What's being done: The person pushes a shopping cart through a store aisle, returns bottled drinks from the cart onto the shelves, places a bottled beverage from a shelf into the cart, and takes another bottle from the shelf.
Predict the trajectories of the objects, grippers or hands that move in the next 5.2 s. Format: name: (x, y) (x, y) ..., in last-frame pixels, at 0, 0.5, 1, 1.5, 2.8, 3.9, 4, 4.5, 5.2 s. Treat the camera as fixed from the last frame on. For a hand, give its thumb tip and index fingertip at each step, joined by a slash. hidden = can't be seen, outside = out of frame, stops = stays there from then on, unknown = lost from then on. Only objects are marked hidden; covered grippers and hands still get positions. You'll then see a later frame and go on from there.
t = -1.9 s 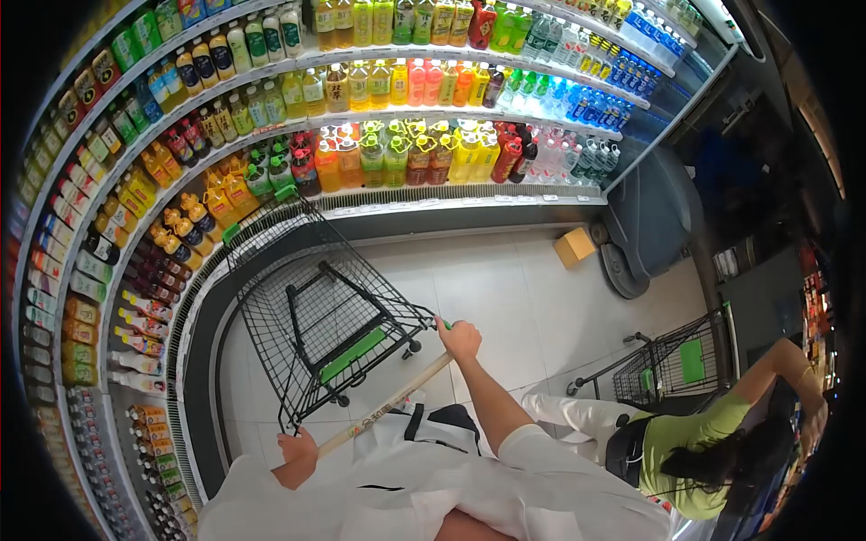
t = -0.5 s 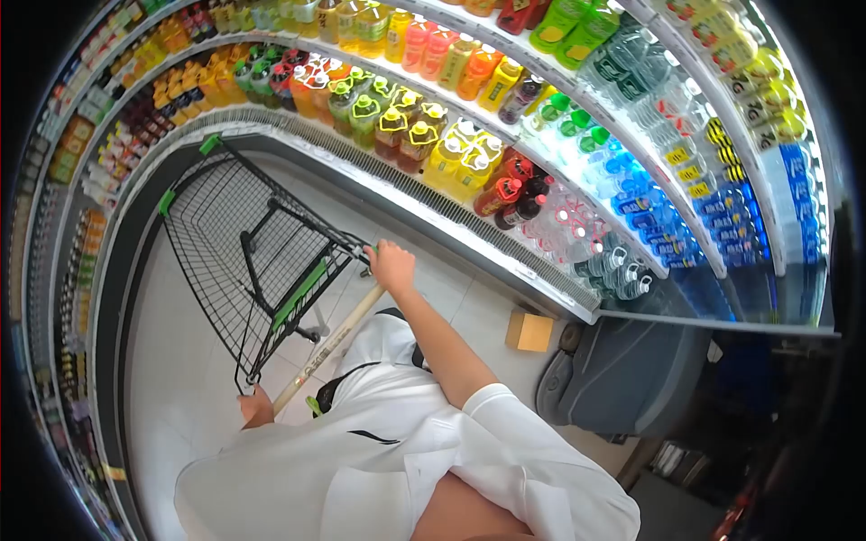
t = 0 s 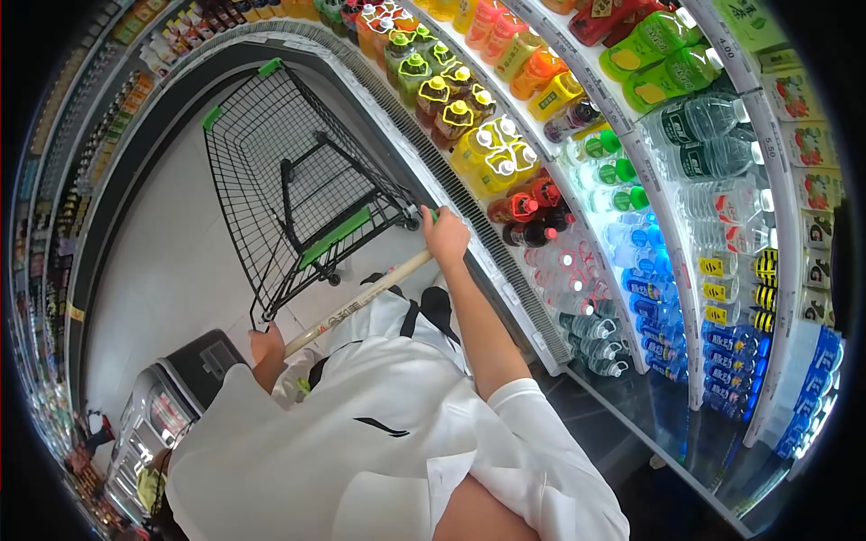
black wire shopping cart: (304, 196) (335, 190) (302, 155) (269, 108) (328, 38) stops
red plum drink bottle with yellow cap: (605, 16) (605, 16) (605, 16) (605, 16) (605, 16) (583, 6) outside outside (507, 32)
left hand: (271, 324)/(257, 335) (301, 328)/(292, 339) (265, 286)/(256, 298) (242, 240)/(230, 251) (634, 2)/outside (613, 13)/outside outside outside outside
right hand: (424, 211)/(438, 221) (462, 207)/(474, 218) (422, 165)/(437, 174) (392, 128)/(415, 136) (590, 27)/(608, 26) (582, 30)/(595, 32) (581, 30)/(599, 35) (548, 37)/(582, 30) (537, 60)/(515, 37)

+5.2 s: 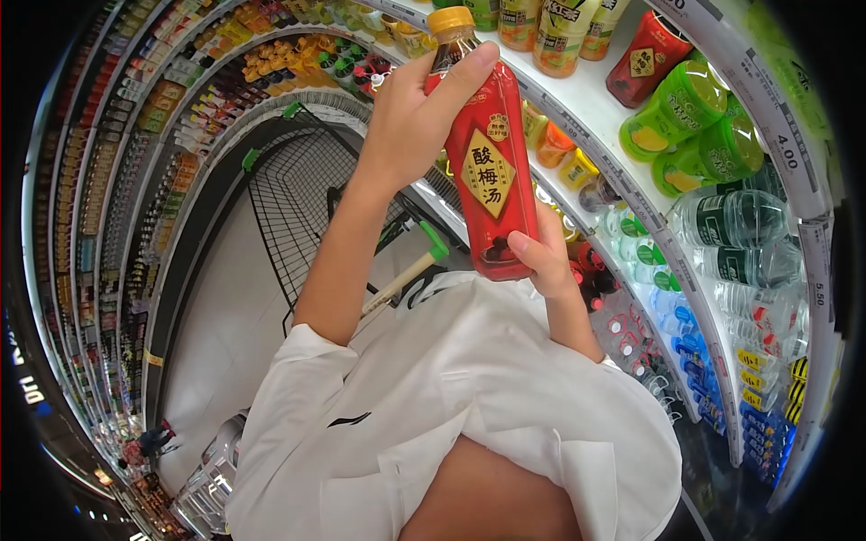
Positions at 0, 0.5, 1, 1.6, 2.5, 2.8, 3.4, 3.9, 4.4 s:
red plum drink bottle with yellow cap: (487, 160) (490, 162) (494, 165) (498, 158) (499, 157) (501, 158) (488, 158) (414, 159) (335, 223)
left hand: (485, 56)/(481, 85) (489, 57)/(481, 91) (497, 58)/(485, 89) (499, 51)/(489, 86) (500, 53)/(479, 93) (503, 53)/(487, 92) (480, 63)/(477, 93) (392, 100)/(402, 115) (344, 219)/(355, 222)
right hand: (505, 242)/(487, 187) (511, 245)/(490, 189) (515, 249)/(492, 188) (517, 240)/(494, 183) (517, 234)/(495, 193) (518, 235)/(495, 194) (511, 232)/(487, 198) (437, 214)/(433, 190) (346, 252)/(368, 233)

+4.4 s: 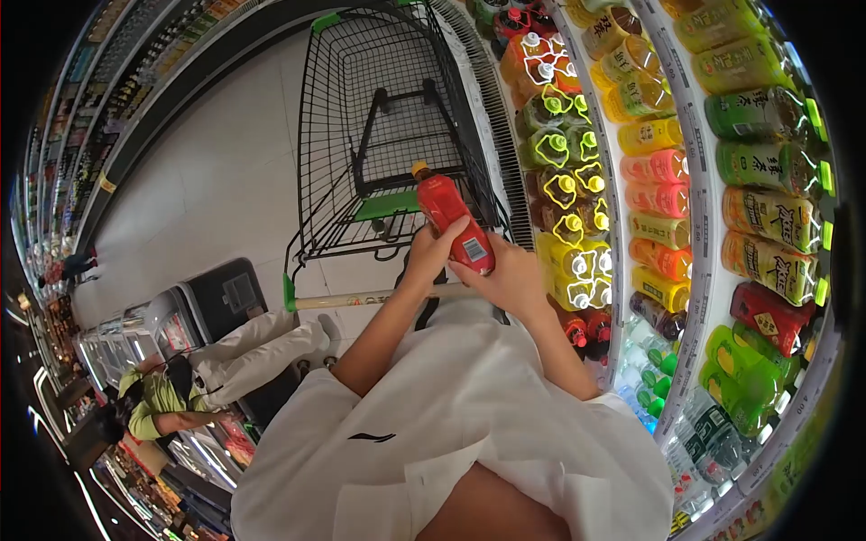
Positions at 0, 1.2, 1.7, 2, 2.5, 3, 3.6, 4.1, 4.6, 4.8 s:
red plum drink bottle with yellow cap: (453, 220) (381, 175) (381, 176) stops
yellow iced tea bottle with green cap: (771, 265) (771, 265) (771, 265) (771, 265) (771, 265) (774, 280) (672, 347) (676, 335) (672, 356) (674, 358)
left hand: (463, 218)/(463, 217) (386, 178)/(380, 171) (402, 174)/(401, 187) (426, 193)/(419, 205) (712, 310)/(722, 284) (775, 333)/(809, 301) (750, 372)/(742, 340) (745, 341)/(726, 331) (751, 342)/(734, 348) (755, 345)/(734, 347)
right hand: (457, 271)/(485, 255) (470, 143)/(485, 155) (473, 146)/(483, 163) (462, 146)/(480, 160) (588, 308)/(584, 305) (606, 313)/(607, 304) (678, 421)/(662, 377) (653, 401)/(681, 370) (671, 440)/(657, 392) (674, 439)/(662, 393)

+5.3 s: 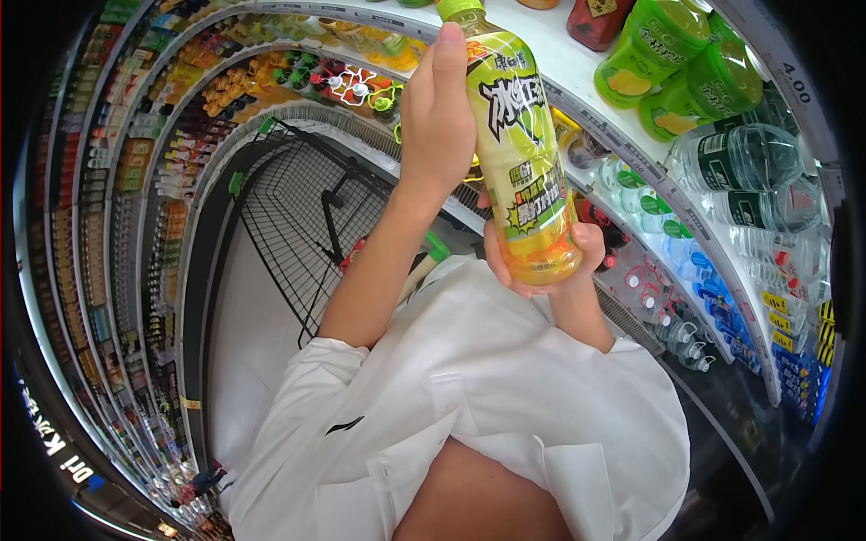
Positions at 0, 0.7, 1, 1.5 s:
left hand: (435, 33)/(486, 60) (481, 59)/(488, 76) (505, 64)/(498, 73) (502, 63)/(504, 73)
right hand: (584, 228)/(474, 197) (508, 271)/(515, 186) (498, 268)/(523, 180) (510, 273)/(529, 182)

